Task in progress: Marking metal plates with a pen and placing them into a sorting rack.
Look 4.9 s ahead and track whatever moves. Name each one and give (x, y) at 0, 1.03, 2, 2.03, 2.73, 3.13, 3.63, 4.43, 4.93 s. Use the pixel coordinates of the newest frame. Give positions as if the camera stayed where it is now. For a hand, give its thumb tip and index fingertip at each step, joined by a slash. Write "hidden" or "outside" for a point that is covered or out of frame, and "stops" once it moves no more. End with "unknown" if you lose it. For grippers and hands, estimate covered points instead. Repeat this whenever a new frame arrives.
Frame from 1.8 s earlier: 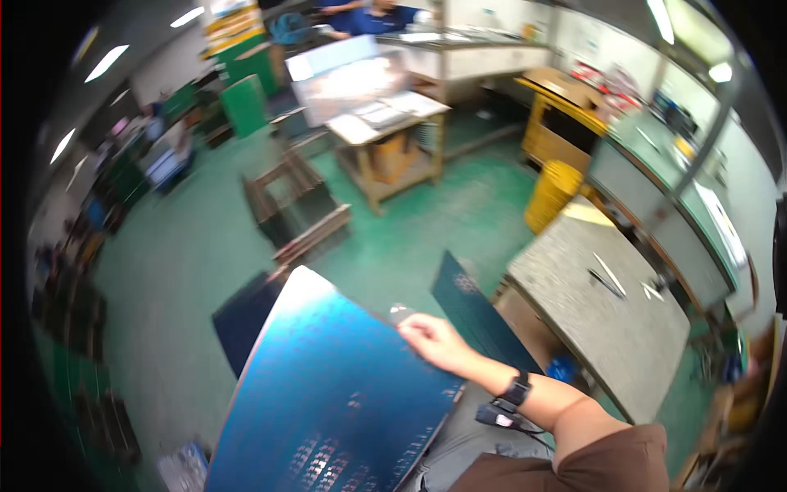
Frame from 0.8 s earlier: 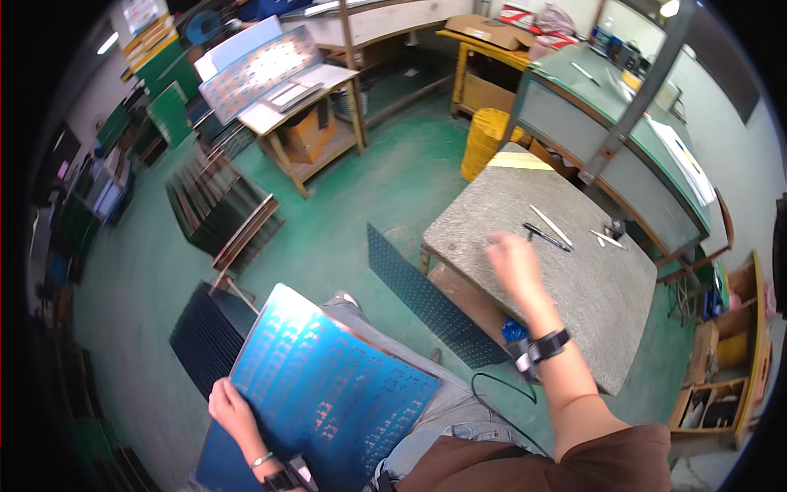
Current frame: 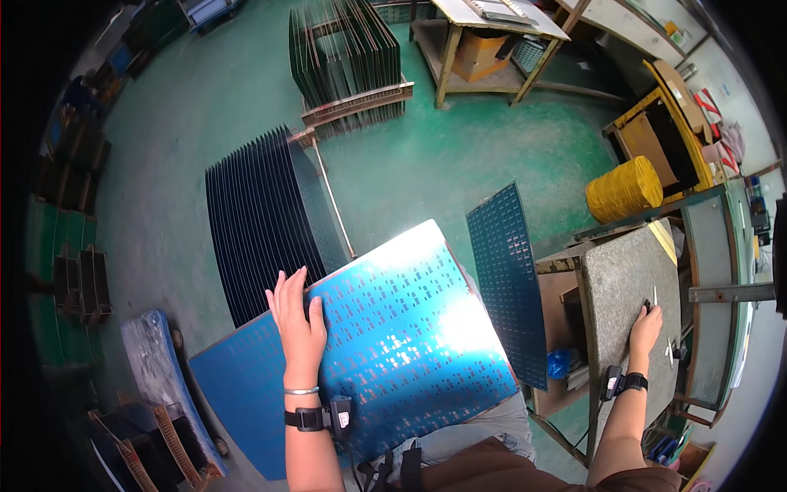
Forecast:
blue patterned metal plate: (363, 351) (347, 356) stops
black marker pen: (647, 310) (642, 291) (475, 342) (474, 344) (450, 359) (450, 352) (392, 335) (438, 345) (472, 249)
small black pen cap: hidden hidden (403, 367) (404, 367) hidden hidden hidden hidden (364, 371)
left hand: (314, 299)/(303, 272) (376, 370)/(388, 359) (400, 365)/(422, 358) (402, 367)/(422, 357) (415, 388)/(413, 390) (408, 381)/(400, 380) (382, 374)/(382, 385) (418, 387)/(422, 388) (373, 371)/(382, 378)
right hand: (644, 307)/(651, 309) (637, 287)/(643, 281) (496, 310)/(467, 330) (492, 314)/(464, 337) (446, 352)/(433, 365) (453, 336)/(429, 359) (447, 337)/(443, 309) (421, 353)/(420, 350) (451, 242)/(461, 238)

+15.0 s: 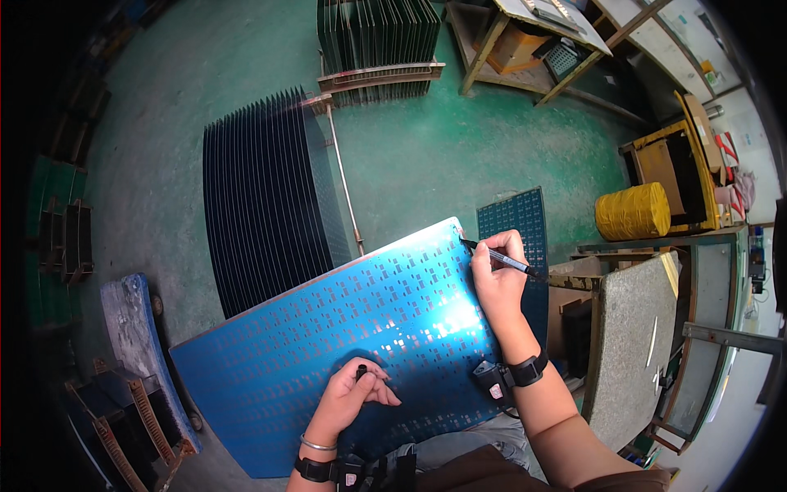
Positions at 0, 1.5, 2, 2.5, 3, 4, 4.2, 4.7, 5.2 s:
blue patterned metal plate: (342, 349) (342, 349) (342, 349) (354, 334) (340, 324) (431, 264) (447, 252) (414, 219) (391, 193)
black marker pen: (502, 258) (438, 411) (619, 283) (628, 324) (632, 355) stops
right hand: (478, 243)/(486, 249) (425, 447)/(417, 436) (618, 294)/(615, 285) (629, 311)/(639, 290) (521, 279)/(511, 279) (642, 244)/(627, 219) (638, 257)/(621, 240) (608, 264)/(595, 239) (561, 337)/(555, 279)

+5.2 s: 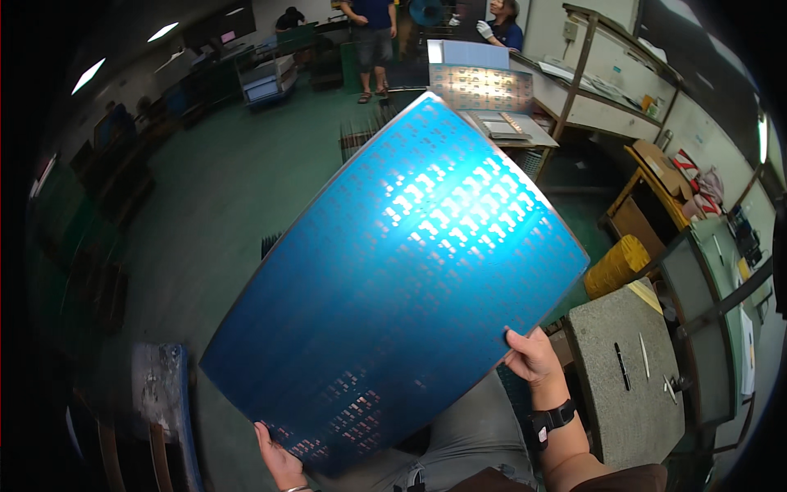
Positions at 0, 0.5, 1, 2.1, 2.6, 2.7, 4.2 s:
blue patterned metal plate: (400, 283) (424, 239) (433, 254) (389, 286) (374, 287) (370, 293) hidden
left hand: (258, 423)/(265, 411) (305, 394)/(323, 386) (240, 394)/(247, 391) (371, 351)/(367, 345) (380, 360)/(373, 360) (378, 361)/(372, 361) (275, 418)/(286, 400)
right hand: (509, 332)/(500, 302) (440, 386)/(437, 362) (448, 291)/(451, 278) (389, 308)/(391, 291) (374, 301)/(377, 285) (370, 303)/(374, 288) (465, 324)/(450, 304)

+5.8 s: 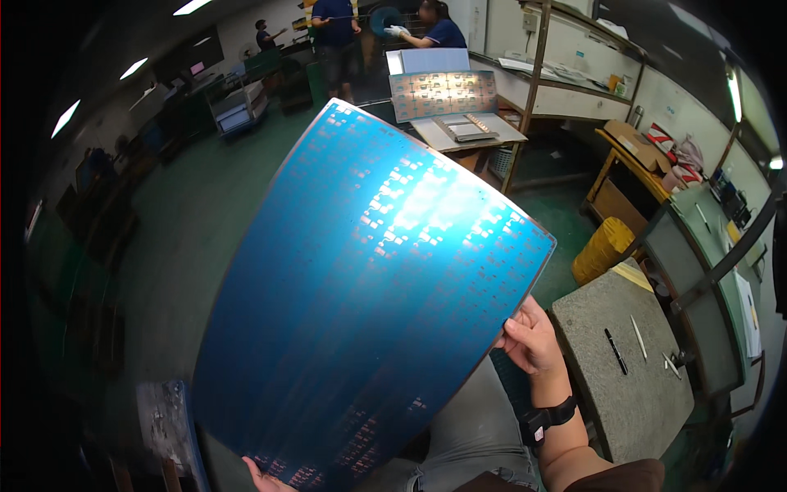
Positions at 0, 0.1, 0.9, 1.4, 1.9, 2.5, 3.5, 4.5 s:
blue patterned metal plate: (363, 301) (362, 304) (353, 324) (342, 318) (347, 348) (352, 344) (360, 366) (355, 371)
left hand: (242, 453)/(258, 437) (246, 458)/(263, 445) (238, 472)/(250, 459) (236, 476)/(244, 464) (225, 454)/(231, 439) (236, 468)/(244, 435) (240, 453)/(248, 426) (224, 479)/(221, 471)
right hand: (510, 324)/(498, 286) (506, 328)/(494, 291) (535, 290)/(524, 270) (535, 295)/(529, 276) (524, 238)/(517, 245) (521, 244)/(514, 252) (527, 259)/(524, 269) (501, 312)/(496, 305)

